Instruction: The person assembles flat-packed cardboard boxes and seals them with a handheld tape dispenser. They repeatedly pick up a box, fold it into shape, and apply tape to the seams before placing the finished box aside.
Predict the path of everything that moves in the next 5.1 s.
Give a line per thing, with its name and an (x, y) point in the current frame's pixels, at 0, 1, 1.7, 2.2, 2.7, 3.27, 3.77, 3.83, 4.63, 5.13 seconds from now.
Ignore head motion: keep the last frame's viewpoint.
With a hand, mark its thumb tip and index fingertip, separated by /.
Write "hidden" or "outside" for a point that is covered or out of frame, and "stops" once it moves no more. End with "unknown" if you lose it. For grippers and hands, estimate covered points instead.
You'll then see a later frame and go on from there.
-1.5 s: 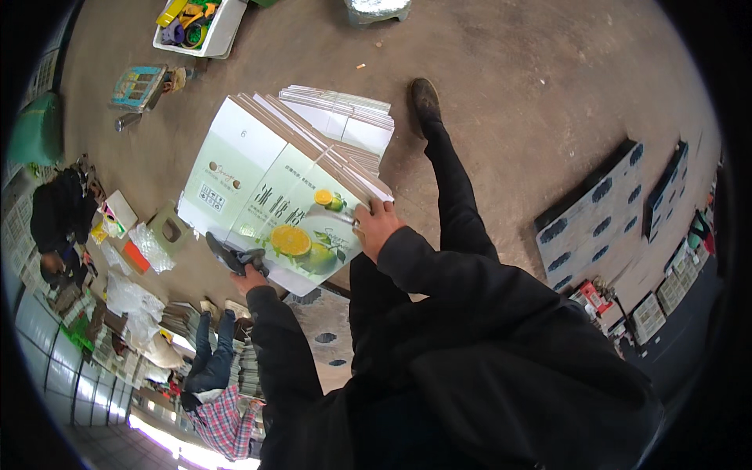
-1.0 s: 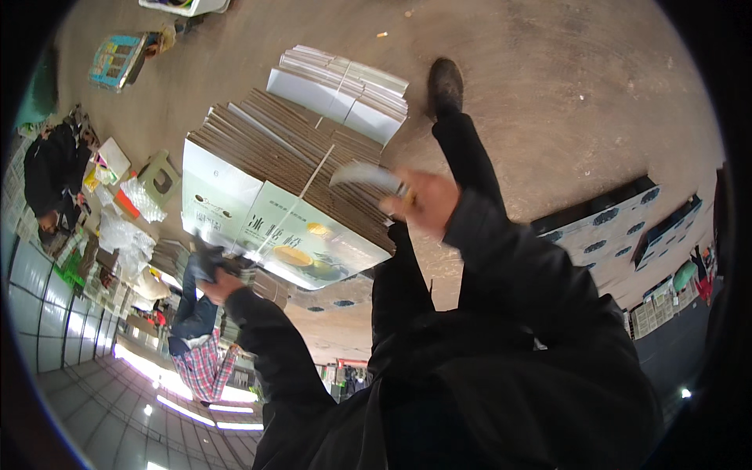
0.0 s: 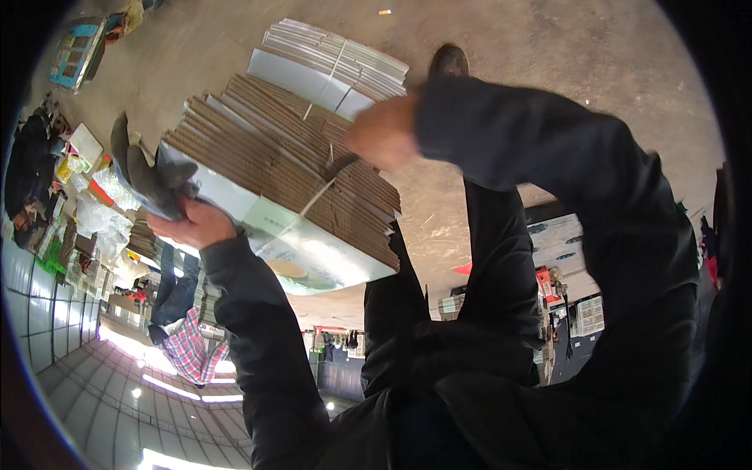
curved knife with wooden handle: (342, 164) (323, 119) (310, 111) (392, 95) (345, 119) (345, 122) (365, 47) (360, 50) (400, 24) (445, 0)
blue and black work glove: (155, 179) (180, 201) (163, 189) (203, 221) (199, 225) (193, 212) (174, 184) (180, 178) (168, 138) (163, 117)
left hand: (173, 191)/(153, 197) (205, 219)/(165, 212) (186, 207)/(166, 202) (232, 237)/(202, 230) (240, 203)/(190, 192) (226, 206)/(180, 193) (211, 176)/(166, 161) (213, 165)/(164, 152) (186, 195)/(160, 194) (182, 162)/(146, 154)
right hand: (402, 167)/(405, 161) (333, 108)/(341, 109) (318, 107)/(320, 103) (409, 94)/(411, 95) (353, 108)/(355, 107) (364, 123)/(366, 117) (380, 44)/(383, 45) (373, 44)/(376, 45) (475, 49)/(481, 50) (460, 23)/(444, 6)

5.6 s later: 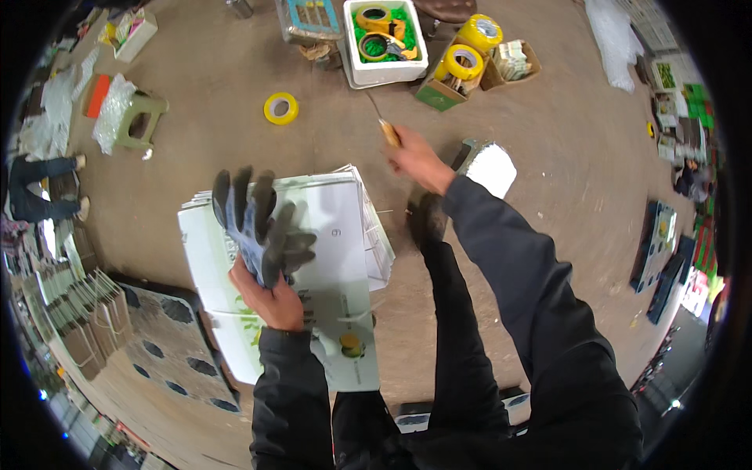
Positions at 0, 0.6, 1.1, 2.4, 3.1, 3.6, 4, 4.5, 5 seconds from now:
curved knife with wooden handle: (384, 123) (311, 53) hidden hidden hidden hidden hidden hidden hidden
blue and black work glove: (255, 231) (328, 237) (307, 247) (539, 355) (648, 281) (648, 320) (624, 336) (607, 316) (641, 339)
blue and black work glove: (286, 247) hidden hidden (572, 322) (644, 278) (657, 324) (667, 331) (673, 330) (656, 337)
left hand: (269, 266)/(243, 247) (328, 255)/(288, 251) (305, 267)/(267, 257) (559, 358)/(555, 323) (630, 291)/(619, 293) (646, 338)/(638, 319) (617, 353)/(624, 334) (596, 342)/(604, 316) (629, 347)/(624, 336)
right hand: (387, 149)/(386, 140) (313, 61)/(315, 63) (327, 72)/(335, 74) (573, 370)/(557, 330) (651, 313)/(643, 287) (657, 328)/(655, 322) (673, 323)/(677, 309) (675, 328)/(678, 320) (665, 319)/(664, 309)

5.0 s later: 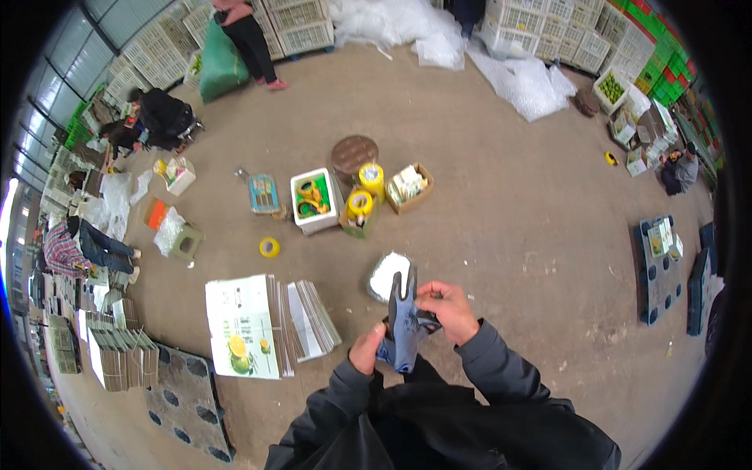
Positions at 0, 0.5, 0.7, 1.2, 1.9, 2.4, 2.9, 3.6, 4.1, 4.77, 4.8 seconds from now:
blue and black work glove: (402, 323) (375, 297) (352, 286) (381, 283) (368, 307) (388, 295) (388, 316) (385, 329) (379, 315) (380, 332) (381, 332)
blue and black work glove: (425, 322) (403, 323) (393, 323) (368, 324) (392, 281) (413, 267) (380, 284) (397, 346) (387, 291) (399, 328) (399, 322)
left hand: (383, 327)/(397, 327) (377, 304)/(380, 301) (365, 300)/(368, 297) (352, 311)/(370, 313) (367, 312)/(374, 304) (385, 321)/(385, 315) (381, 315)/(384, 312) (375, 320)/(385, 324) (374, 314)/(382, 322) (371, 325)/(367, 329) (373, 324)/(369, 327)
right hand: (418, 303)/(415, 296) (420, 276)/(428, 250) (384, 332)/(380, 299) (409, 288)/(401, 284) (393, 320)/(388, 319) (405, 292)/(411, 297) (398, 318)/(390, 294) (390, 322)/(394, 327) (389, 315)/(390, 322) (395, 328)/(396, 334) (393, 330)/(396, 334)

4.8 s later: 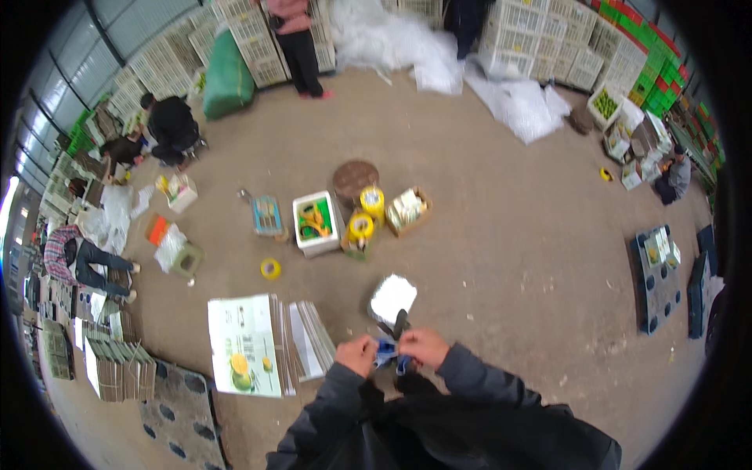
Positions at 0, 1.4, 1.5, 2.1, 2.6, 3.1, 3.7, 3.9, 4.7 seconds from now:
blue and black work glove: (384, 350) (397, 333) (378, 336) (363, 334) (332, 320) (330, 338) (365, 342) hidden hidden
blue and black work glove: (402, 341) (390, 323) (400, 321) (392, 323) (364, 347) (359, 411) (383, 386) (379, 397) (409, 347)
left hand: (377, 343)/(373, 346) (385, 355)/(382, 348) (378, 350)/(384, 336) (355, 343)/(360, 324) (353, 322)/(347, 297) (355, 321)/(351, 305) (390, 317)/(400, 301) (371, 315)/(377, 320) (416, 344)/(418, 341)
right hand: (396, 348)/(398, 353) (387, 361)/(390, 358) (386, 363)/(390, 361) (370, 363)/(374, 363) (355, 379)/(359, 376) (344, 408)/(354, 408) (349, 432)/(365, 421) (375, 405)/(382, 399) (420, 334)/(413, 321)

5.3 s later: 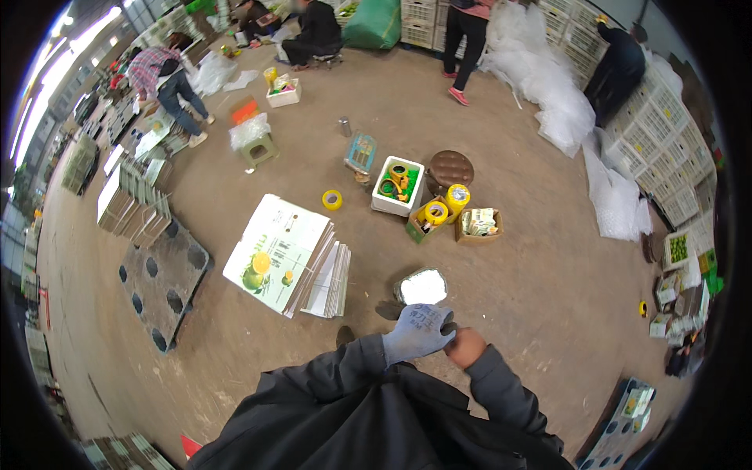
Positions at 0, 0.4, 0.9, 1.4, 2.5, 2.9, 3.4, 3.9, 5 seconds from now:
blue and black work glove: (444, 327) (464, 306) (437, 309) (430, 324) (415, 336) hidden hidden hidden hidden
left hand: (453, 329)/(444, 321) (439, 356)/(431, 349) (429, 363)/(433, 363) (422, 339)/(413, 331) (441, 405)/(430, 393) (433, 403)/(437, 395) (431, 320)/(438, 315) (381, 236)/(382, 243) (432, 273)/(430, 275)
right hand: (448, 343)/(447, 341) (464, 322)/(457, 326) (441, 322)/(436, 307) (413, 343)/(417, 331) (400, 339)/(392, 320) (395, 362)/(374, 348) (391, 264)/(395, 263) (407, 239)/(414, 249) (466, 237)/(469, 235)

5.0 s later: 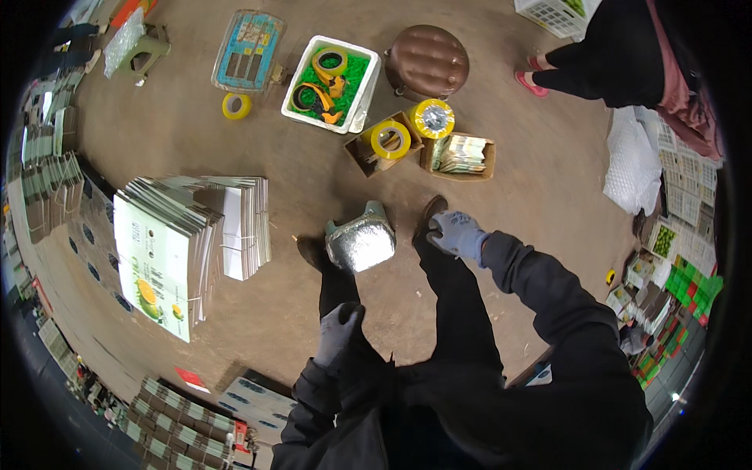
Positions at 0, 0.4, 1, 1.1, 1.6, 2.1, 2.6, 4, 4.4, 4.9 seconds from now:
orange tape dispenser with yellow tape: (330, 68) (330, 68) (344, 49) (349, 48) (341, 193) (355, 211) (369, 214) (389, 210) (373, 209) (321, 214)
left hand: (356, 310)/(354, 305) (358, 257)/(358, 256) (340, 243)/(338, 240) (348, 240)/(346, 238) (342, 228)/(309, 207) (346, 228)/(335, 209) (355, 226)/(346, 213) (339, 104)/(318, 82) (368, 234)/(352, 206) (332, 230)/(315, 224)
right hand: (427, 237)/(434, 225) (355, 98)/(360, 86) (333, 44)/(332, 42) (344, 47)/(338, 40) (346, 211)/(337, 181) (354, 228)/(349, 208) (367, 213)/(359, 206) (405, 196)/(388, 194) (389, 189)/(371, 190) (364, 114)/(369, 122)

